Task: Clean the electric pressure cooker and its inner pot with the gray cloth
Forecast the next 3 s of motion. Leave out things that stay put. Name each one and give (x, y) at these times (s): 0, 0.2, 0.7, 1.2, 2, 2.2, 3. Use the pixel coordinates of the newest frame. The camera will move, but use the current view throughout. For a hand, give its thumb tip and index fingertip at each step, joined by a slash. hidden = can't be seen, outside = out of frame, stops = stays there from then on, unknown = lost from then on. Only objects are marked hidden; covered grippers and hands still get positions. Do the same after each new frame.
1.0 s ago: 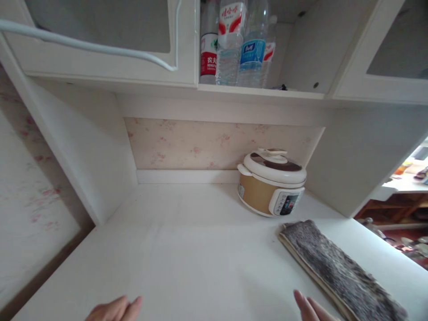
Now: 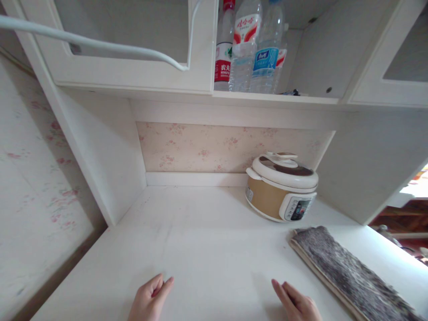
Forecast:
right hand: (273, 283)/(288, 305) (270, 286)/(286, 309) (268, 286)/(281, 309) (267, 283)/(281, 304) (264, 284)/(279, 305) (265, 284)/(278, 305) (266, 286)/(277, 310)

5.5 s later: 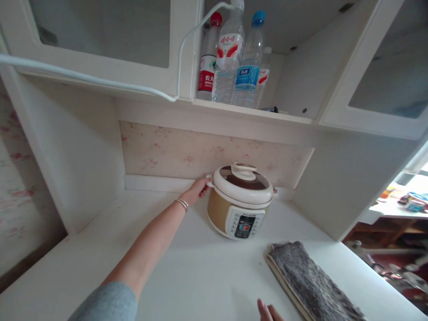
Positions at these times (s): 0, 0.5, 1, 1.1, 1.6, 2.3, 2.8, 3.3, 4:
gold and white pressure cooker body: (237, 214) (195, 213) (139, 212) (139, 212) (144, 205) stops
white and brown cooker lid: (243, 182) (196, 178) (142, 174) (142, 174) (144, 172) stops
gray patterned cloth: (309, 283) (309, 283) (309, 283) (309, 283) (317, 297) (138, 279) (83, 297) stops

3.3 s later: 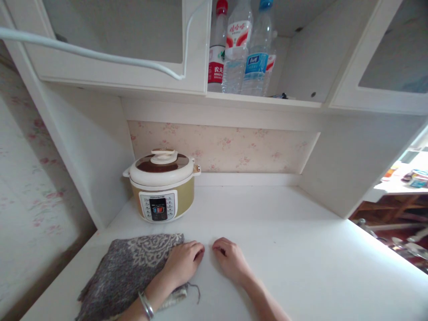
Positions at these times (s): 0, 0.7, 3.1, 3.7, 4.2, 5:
left hand: (202, 252)/(204, 257) (201, 253)/(204, 257) (202, 254)/(204, 256) (201, 253)/(204, 256) (169, 219)/(172, 218) (134, 186)/(143, 185)

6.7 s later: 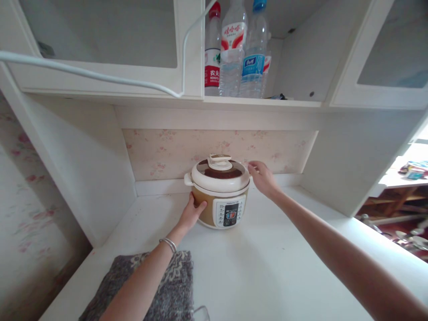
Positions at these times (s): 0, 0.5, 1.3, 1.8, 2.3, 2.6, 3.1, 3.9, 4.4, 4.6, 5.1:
gold and white pressure cooker body: (220, 204) (219, 205) (219, 205) (219, 203) (231, 201) stops
white and brown cooker lid: (220, 173) (219, 174) (221, 168) (262, 188) (302, 207) (296, 208) (301, 212) stops
gold inner pot with black lining: hidden hidden (233, 174) (233, 174) (233, 174) (233, 174) (233, 174) (233, 175) (234, 175) (231, 171) (217, 150)
left hand: (205, 202)/(194, 190) (205, 202)/(192, 191) (205, 201)/(194, 190) (205, 202)/(197, 190) (216, 206)/(204, 192) (216, 205)/(206, 192) (214, 205)/(208, 196) (226, 177)/(222, 178) (221, 171)/(218, 172) (218, 166)/(215, 168) (203, 145)/(199, 150)
right hand: (250, 167)/(248, 165) (208, 161)/(208, 157) (213, 150)/(219, 148) unknown

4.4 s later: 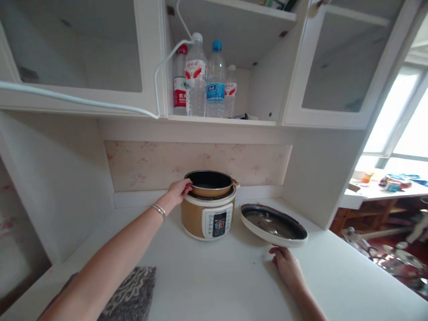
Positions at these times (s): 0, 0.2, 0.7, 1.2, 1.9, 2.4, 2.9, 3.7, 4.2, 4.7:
gold inner pot with black lining: (209, 185) (207, 182) (190, 162) (120, 182) (108, 230) (122, 241) (123, 243) (124, 248) (123, 243) (127, 241)
gray patterned cloth: (126, 295) (126, 295) (126, 295) (126, 295) outside (173, 294) (179, 286) (114, 209) (117, 225) (120, 241)
left hand: (193, 182)/(189, 183) (189, 177)/(185, 178) (170, 157)/(166, 162) (82, 185)/(70, 193) (76, 234)/(66, 240) (84, 250)/(75, 261) (84, 252)/(77, 265) (86, 250)/(83, 259) (86, 248)/(82, 257) (83, 244)/(80, 260)
right hand: (275, 249)/(270, 252) (275, 249)/(270, 252) (275, 250)/(270, 248) (192, 283)/(185, 284) outside (177, 309)/(165, 288) (192, 283)/(182, 258) (116, 219)/(102, 226) unknown

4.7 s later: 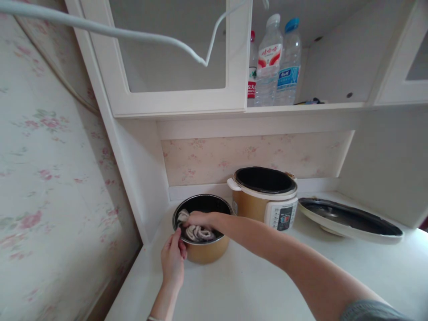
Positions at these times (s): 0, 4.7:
left hand: (181, 229)/(180, 243) (179, 220)/(177, 221)
right hand: (185, 226)/(186, 228) (197, 217)/(195, 212)

